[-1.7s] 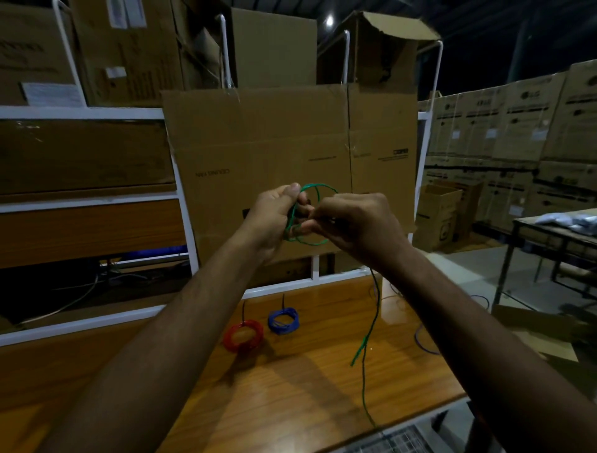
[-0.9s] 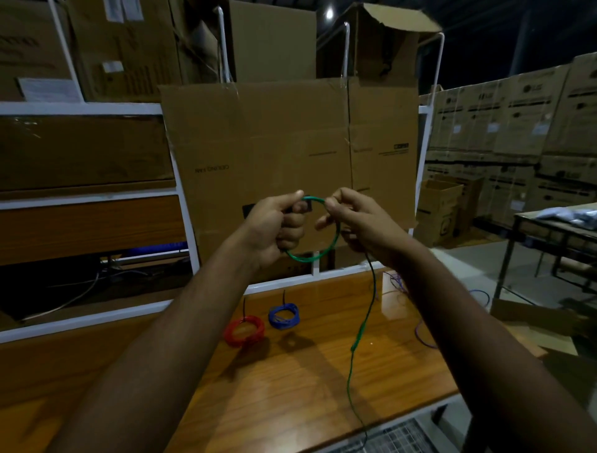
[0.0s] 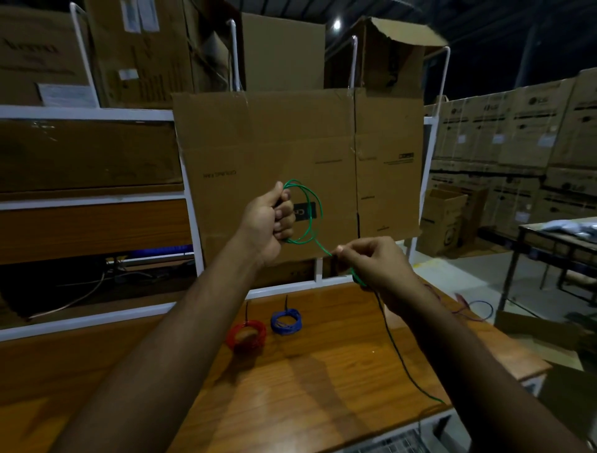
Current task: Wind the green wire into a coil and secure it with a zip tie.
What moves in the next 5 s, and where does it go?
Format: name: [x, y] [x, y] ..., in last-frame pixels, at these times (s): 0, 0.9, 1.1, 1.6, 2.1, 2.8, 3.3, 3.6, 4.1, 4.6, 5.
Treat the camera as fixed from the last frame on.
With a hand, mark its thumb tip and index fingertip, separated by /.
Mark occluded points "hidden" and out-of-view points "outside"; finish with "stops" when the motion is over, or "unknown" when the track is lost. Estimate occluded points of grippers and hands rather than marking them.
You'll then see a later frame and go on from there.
green wire: [302, 214] [327, 223] [327, 225] [313, 233] [317, 245] [314, 240] [323, 237] [306, 238] [299, 216] [300, 240] [316, 249]
left hand: [280, 186]/[286, 199] [314, 195]/[327, 207] [311, 196]/[321, 215] [304, 195]/[309, 215] [299, 217]/[309, 232] [294, 217]/[295, 228] [304, 211]/[306, 225] [283, 208]/[281, 221] [271, 193]/[275, 204] [292, 212]/[303, 220] [300, 213]/[303, 227]
right hand: [339, 245]/[334, 254] [334, 208]/[328, 205] [324, 237]/[329, 201] [334, 237]/[324, 231] [340, 199]/[322, 210] [352, 204]/[335, 211] [346, 206]/[332, 227] [350, 218]/[345, 240] [347, 282]/[342, 273] [309, 242]/[299, 229] [315, 212]/[311, 226]

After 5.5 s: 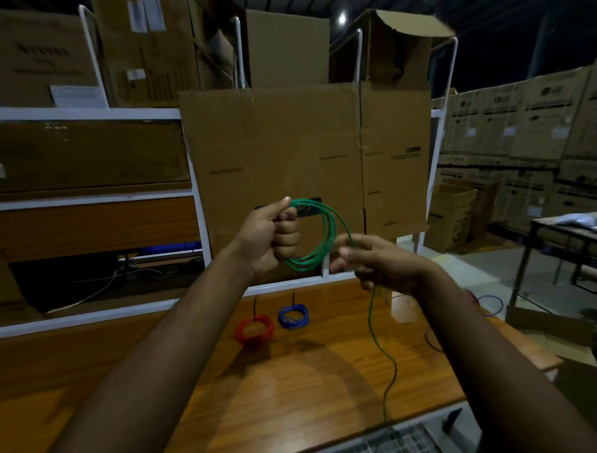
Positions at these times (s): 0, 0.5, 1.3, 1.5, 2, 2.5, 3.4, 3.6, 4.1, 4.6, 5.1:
green wire: [311, 234] [309, 221] [318, 236] [317, 243] [282, 216] [307, 225] [303, 233] [295, 228] [290, 223] [313, 229] [315, 252]
left hand: [288, 201]/[282, 218] [286, 191]/[284, 208] [297, 203]/[302, 220] [300, 206]/[302, 228] [258, 189]/[251, 204] [289, 204]/[294, 220] [287, 197]/[287, 216] [274, 194]/[274, 212] [265, 192]/[266, 210] [295, 203]/[300, 226] [297, 210]/[312, 224]
right hand: [340, 248]/[329, 246] [337, 266]/[341, 270] [319, 220]/[321, 216] [336, 208]/[330, 218] [383, 265]/[367, 267] [309, 259]/[292, 257] [322, 242]/[326, 235] [352, 281]/[337, 274] [366, 241]/[369, 246] [309, 291]/[304, 279] [319, 226]/[292, 215]

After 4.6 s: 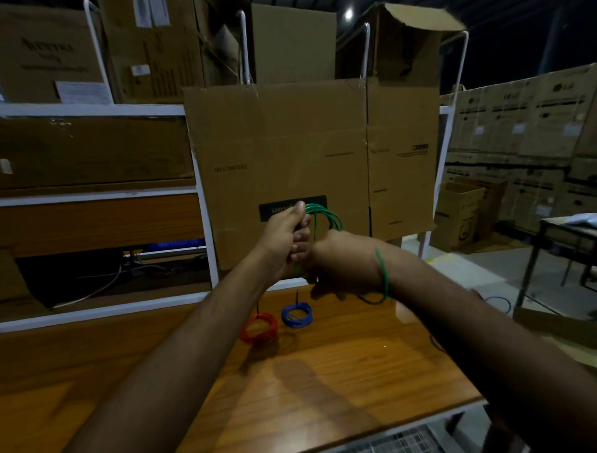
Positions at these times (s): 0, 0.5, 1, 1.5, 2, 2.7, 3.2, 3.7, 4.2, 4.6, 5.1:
green wire: [319, 229] [321, 252] [314, 234] [310, 241] [299, 244] [264, 298] [255, 321] [257, 328] [257, 354] [256, 383] [272, 368]
left hand: [300, 202]/[306, 225] [303, 209]/[318, 223] [288, 199]/[286, 218] [286, 205]/[287, 225] [280, 205]/[278, 224] [241, 243]/[267, 262] [244, 280]/[248, 306] [233, 294]/[243, 311] [237, 330]/[249, 347] [271, 319]/[273, 356] [266, 321]/[267, 344]
right hand: [314, 292]/[309, 280] [326, 226]/[298, 215] [367, 201]/[362, 192] [352, 245]/[348, 254] [304, 215]/[304, 235] [271, 261]/[265, 284] [258, 280]/[253, 289] [275, 309]/[267, 299] [278, 330]/[269, 320] [267, 346]/[266, 348] [311, 339]/[302, 337]

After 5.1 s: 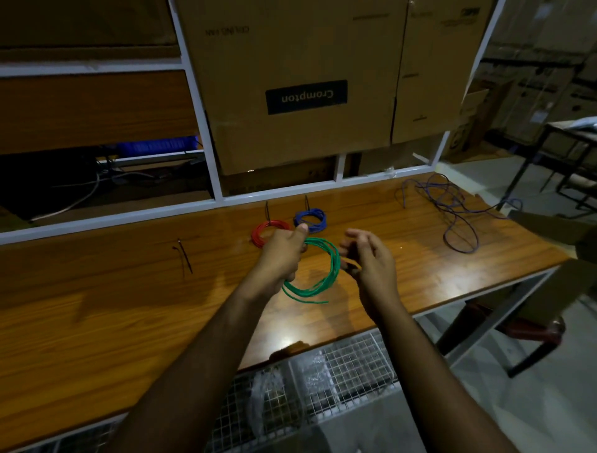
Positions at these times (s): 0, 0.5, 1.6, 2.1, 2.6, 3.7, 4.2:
green wire: [313, 269] [329, 239] [354, 239] [357, 252] [360, 254] [408, 270] [342, 254]
left hand: [303, 222]/[306, 246] [294, 213]/[313, 226] [326, 215]/[341, 229] [325, 208]/[343, 239] [337, 212]/[350, 232] [387, 235]/[400, 247] [320, 222]/[332, 237]
right hand: [354, 239]/[343, 238] [355, 264]/[359, 263] [380, 221]/[376, 212] [368, 220]/[355, 215] [371, 214]/[359, 210] [413, 233]/[397, 235] [341, 225]/[337, 223]

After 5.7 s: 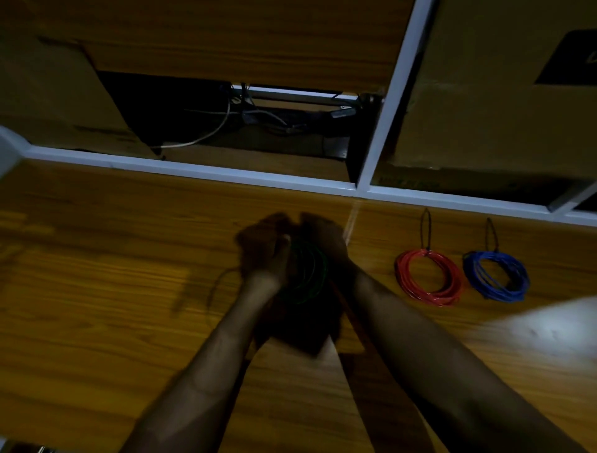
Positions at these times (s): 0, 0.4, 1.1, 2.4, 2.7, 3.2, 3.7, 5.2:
green wire: hidden [313, 277] [490, 404] outside outside outside outside outside
black zip tie: hidden hidden [498, 333] outside outside hidden hidden hidden

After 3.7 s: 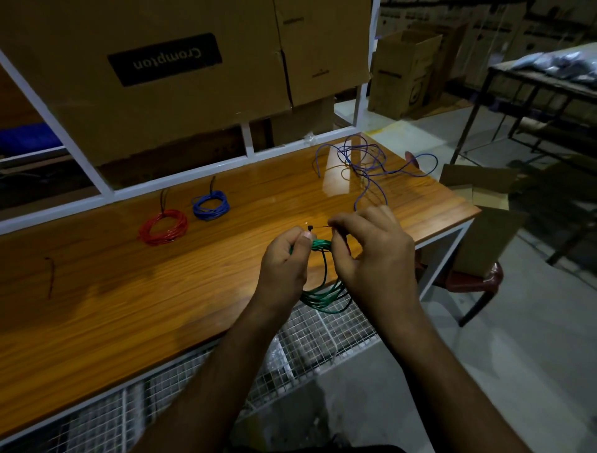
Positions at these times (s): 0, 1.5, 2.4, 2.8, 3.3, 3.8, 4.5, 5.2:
green wire: [325, 278] [320, 277] [308, 278] [308, 275] [310, 268] [298, 257] [285, 257] [238, 255]
black zip tie: [323, 252] [318, 254] [313, 242] [306, 239] [297, 224] [285, 222] [281, 210] [212, 208]
left hand: [311, 231]/[308, 253] [310, 232]/[313, 244] [302, 229]/[307, 249] [302, 230]/[305, 244] [297, 225]/[296, 242] [283, 216]/[285, 233] [266, 211]/[278, 228] [206, 217]/[215, 232]
right hand: [337, 229]/[335, 219] [308, 239]/[307, 226] [306, 220]/[307, 227] [305, 214]/[306, 216] [294, 200]/[298, 208] [284, 202]/[286, 206] [286, 174]/[280, 180] [213, 175]/[203, 178]

